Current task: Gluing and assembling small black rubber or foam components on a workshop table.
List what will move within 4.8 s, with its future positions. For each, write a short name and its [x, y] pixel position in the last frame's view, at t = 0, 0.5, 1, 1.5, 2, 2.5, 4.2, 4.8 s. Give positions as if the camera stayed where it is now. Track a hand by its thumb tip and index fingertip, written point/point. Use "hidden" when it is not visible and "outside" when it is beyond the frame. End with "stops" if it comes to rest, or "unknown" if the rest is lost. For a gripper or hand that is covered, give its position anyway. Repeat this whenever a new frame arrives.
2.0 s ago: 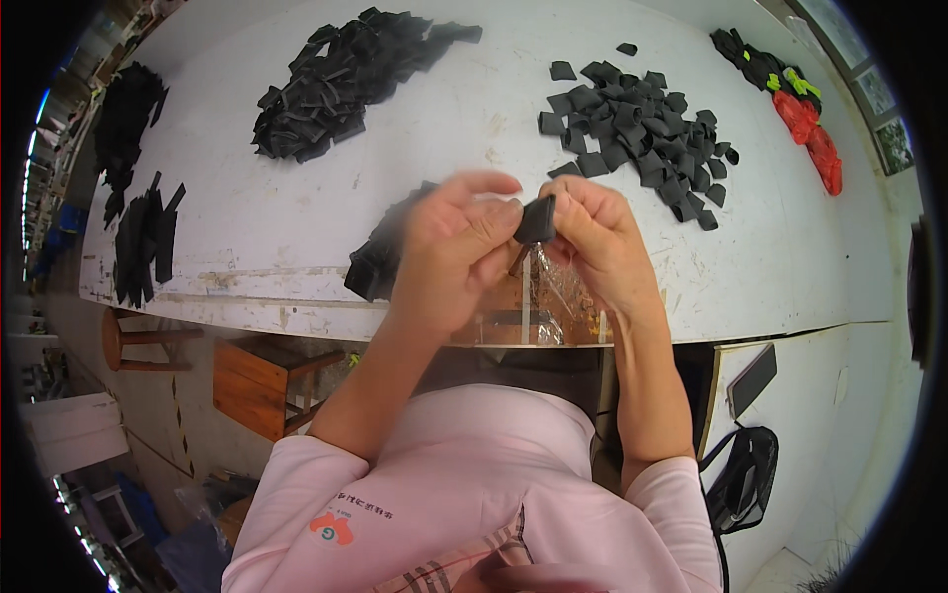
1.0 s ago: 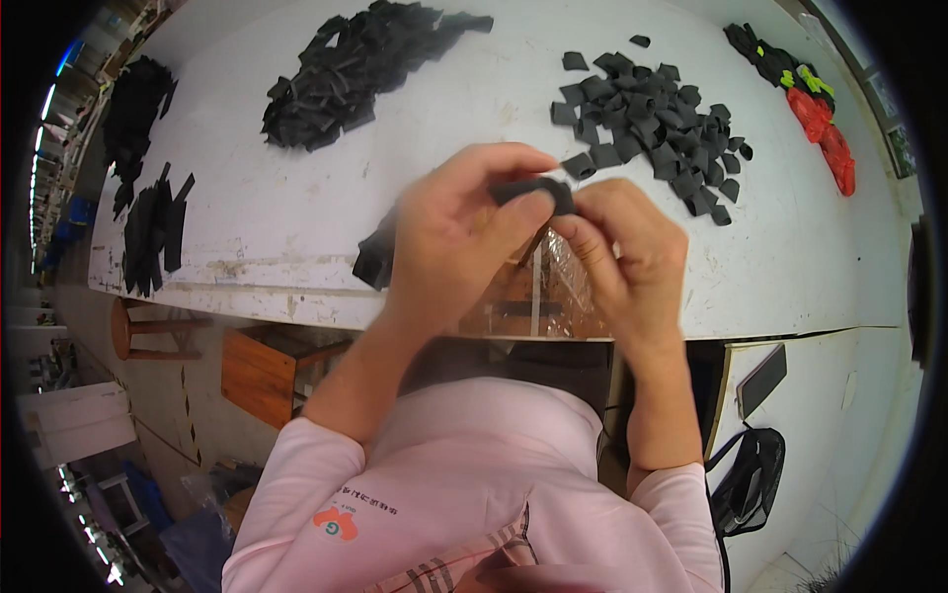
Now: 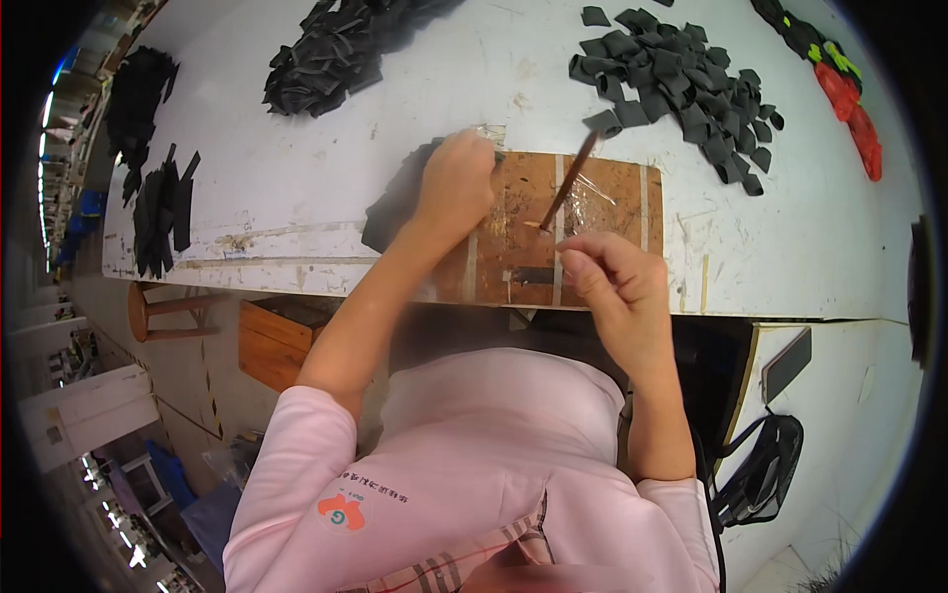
small black fabric sleeve: hidden [566, 248] [548, 250] [547, 229] [563, 265] [579, 200] [552, 154] [549, 150]
left hand: [482, 165]/[477, 161] [513, 228]/[508, 222] [542, 258]/[544, 256] [532, 249]/[529, 242] [509, 231]/[514, 209] [532, 182]/[559, 169] [494, 128]/[510, 126] [564, 160]/[561, 142]
right hand: [574, 257]/[572, 251] [560, 266]/[575, 263] [550, 281]/[559, 251] [558, 251]/[563, 233] [612, 236]/[594, 260] [628, 165]/[611, 207] [586, 172]/[591, 153] [587, 170]/[596, 156]

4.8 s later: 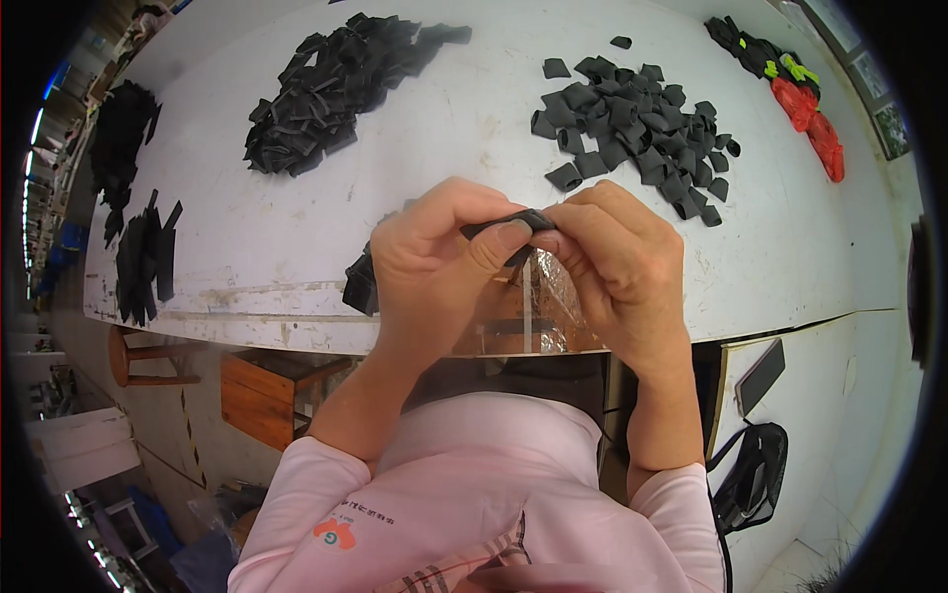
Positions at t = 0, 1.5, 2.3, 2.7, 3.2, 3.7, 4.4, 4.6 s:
small black fabric sleeve: hidden hidden [481, 287] [511, 328] [520, 348] [513, 287] [532, 221] [529, 239]
left hand: [525, 233]/[522, 218] [444, 220]/[435, 218] [437, 279]/[448, 280] [461, 301]/[480, 314] [506, 342]/[510, 335] [502, 308]/[500, 300] [485, 216]/[507, 187] [487, 228]/[507, 212]
right hand: [546, 237]/[554, 225] [508, 312]/[507, 315] [537, 307]/[518, 283] [526, 328]/[526, 305] [537, 337]/[532, 325] [524, 305]/[530, 297] [559, 187]/[555, 235] [552, 201]/[547, 236]

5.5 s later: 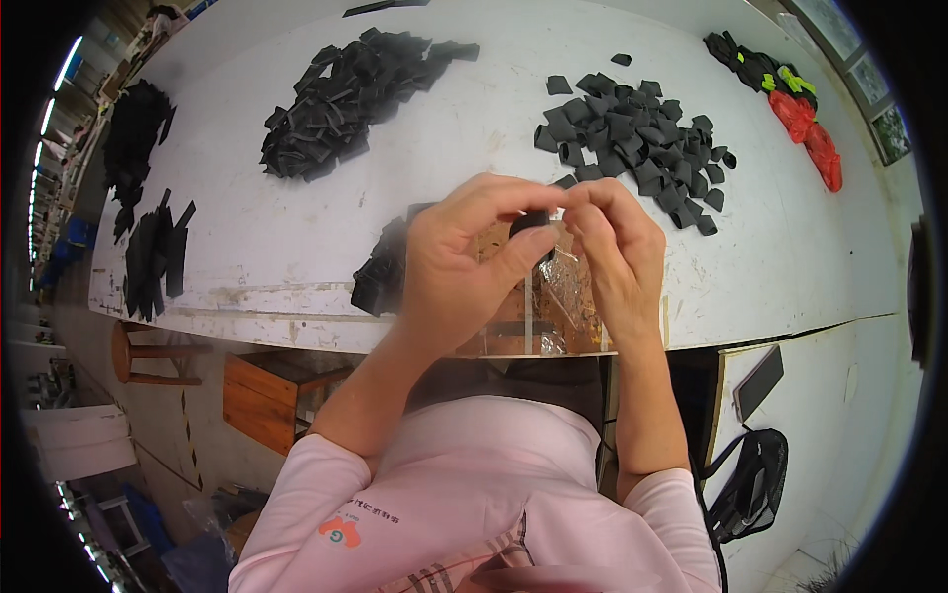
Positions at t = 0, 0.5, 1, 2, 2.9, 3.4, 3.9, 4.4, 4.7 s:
small black fabric sleeve: [532, 227] [509, 216] [501, 226] [543, 220] hidden hidden hidden hidden hidden
small black fabric sleeve: hidden hidden hidden hidden [498, 284] [552, 288] [547, 331] [547, 268] [528, 289]
left hand: [533, 222]/[532, 188] [456, 196]/[469, 187] [453, 220]/[458, 210] [463, 243]/[458, 239] [469, 289]/[469, 279] [502, 290]/[517, 278] [534, 311]/[540, 305] [522, 297]/[522, 290] [517, 290]/[516, 267]
right hand: [552, 221]/[558, 218] [540, 240]/[558, 218] [524, 234]/[535, 222] [579, 199]/[579, 205] [518, 289]/[506, 294] [575, 284]/[565, 302] [566, 324]/[560, 334] [542, 295]/[549, 285] [544, 285]/[545, 284]

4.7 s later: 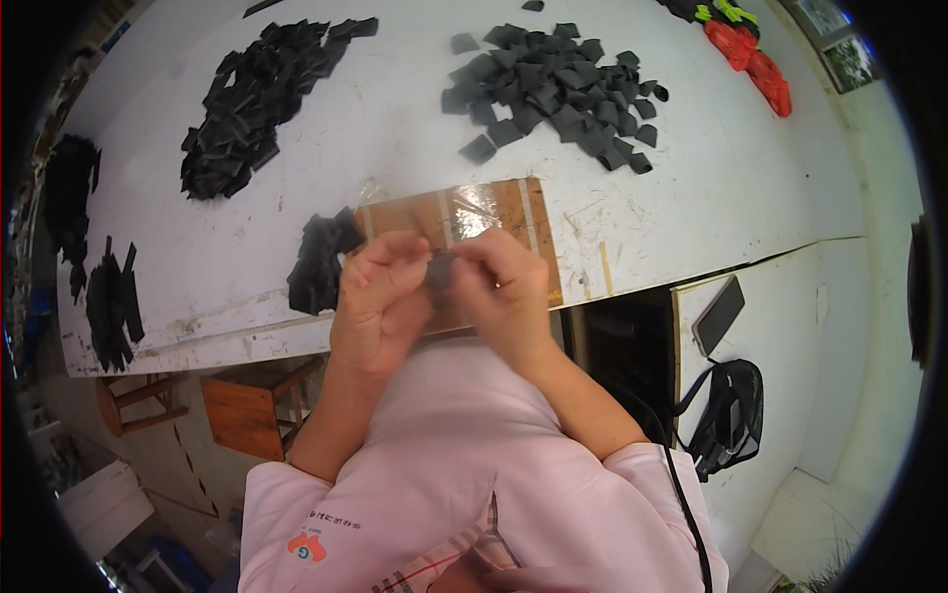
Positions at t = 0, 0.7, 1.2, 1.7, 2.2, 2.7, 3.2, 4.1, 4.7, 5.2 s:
small black fabric sleeve: [440, 271] [432, 237] [445, 229] [419, 224] [426, 234] [406, 221] [433, 226] [443, 230] hidden hidden
left hand: [424, 277]/[421, 253] [374, 217]/[396, 201] [395, 222]/[394, 185] [367, 218]/[374, 204] [378, 232]/[378, 221] [348, 228]/[357, 215] [420, 224]/[421, 203] [423, 231]/[417, 220] [354, 211]/[344, 213] [410, 300]/[420, 286]
right hand: [459, 262]/[459, 261] [422, 191]/[432, 229] [426, 194]/[439, 213] [408, 259]/[421, 207] [444, 230]/[434, 211] [429, 226]/[424, 202] [443, 249]/[430, 217] [444, 239]/[438, 221] [469, 247]/[463, 253] [444, 295]/[445, 285]

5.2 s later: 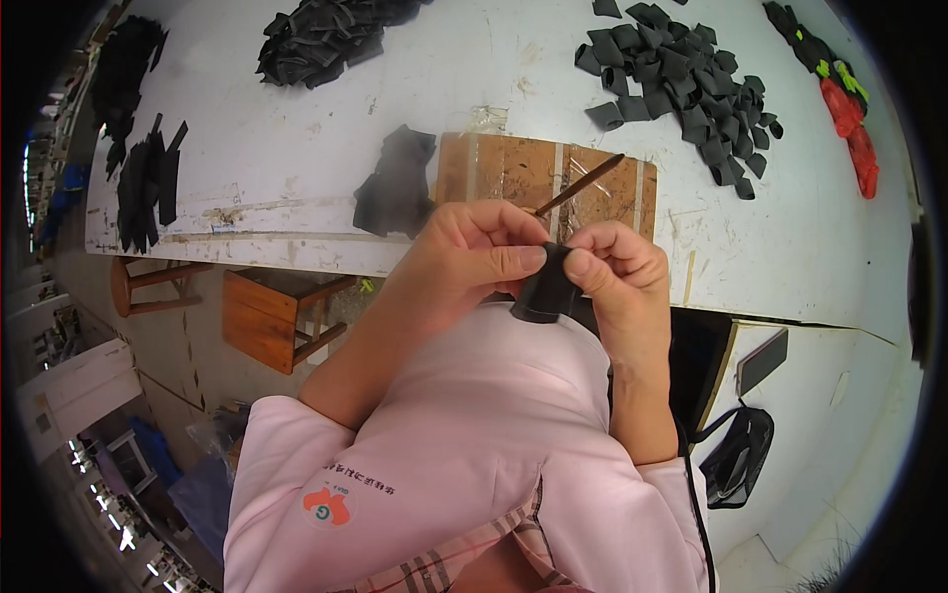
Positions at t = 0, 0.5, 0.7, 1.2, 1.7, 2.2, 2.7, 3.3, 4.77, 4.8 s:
small black fabric sleeve: [545, 285] [566, 297] [570, 234] [575, 207] [581, 221] [577, 204] [568, 220] [585, 185] [559, 179] [563, 181]
left hand: [532, 252]/[544, 240] [557, 277]/[554, 273] [557, 262]/[554, 254] [548, 199]/[548, 183] [567, 229]/[564, 223] [558, 215]/[558, 211] [543, 209]/[545, 191] [547, 162]/[567, 144] [573, 189]/[569, 172] [571, 192]/[565, 174]
right hand: [568, 259]/[568, 247] [575, 260]/[580, 250] [581, 247]/[597, 235] [580, 231]/[597, 216] [591, 223]/[601, 222] [576, 226]/[586, 212] [600, 209]/[586, 227] [617, 148]/[605, 190] [600, 179]/[593, 171] [596, 181]/[590, 174]

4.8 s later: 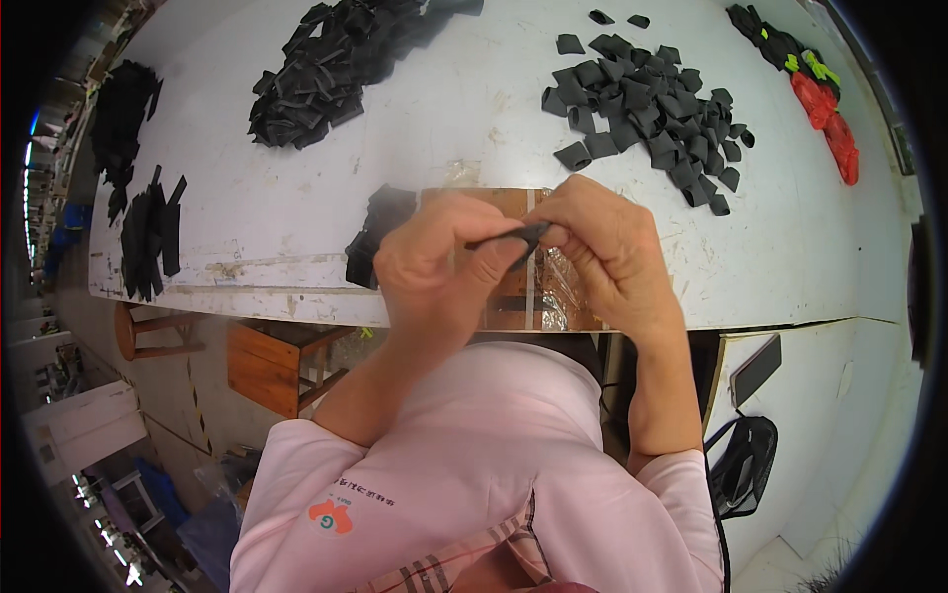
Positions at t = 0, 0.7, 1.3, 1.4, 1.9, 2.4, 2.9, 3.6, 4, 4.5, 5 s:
small black fabric sleeve: [515, 234] [678, 124] hidden hidden hidden hidden hidden hidden hidden hidden hidden
small black fabric sleeve: hidden hidden [465, 229] [498, 277] [527, 327] [528, 257] [529, 267] [530, 244] [545, 242] [517, 232] [520, 226]
left hand: [522, 244]/[515, 229] [436, 197]/[425, 180] [422, 233]/[421, 231] [454, 275]/[459, 267] [511, 303]/[513, 300] [507, 261]/[506, 257] [505, 254]/[507, 235] [498, 230]/[516, 207] [529, 222]/[535, 208] [465, 217]/[485, 209] [524, 237]/[519, 215]
right hand: [547, 230]/[541, 224] [666, 151]/[637, 144] [494, 283]/[499, 265] [512, 275]/[509, 266] [533, 312]/[531, 309] [535, 268]/[540, 261] [562, 248]/[552, 265] [551, 206]/[549, 238] [532, 262]/[567, 213] [536, 236]/[551, 229] [551, 236]/[559, 221]

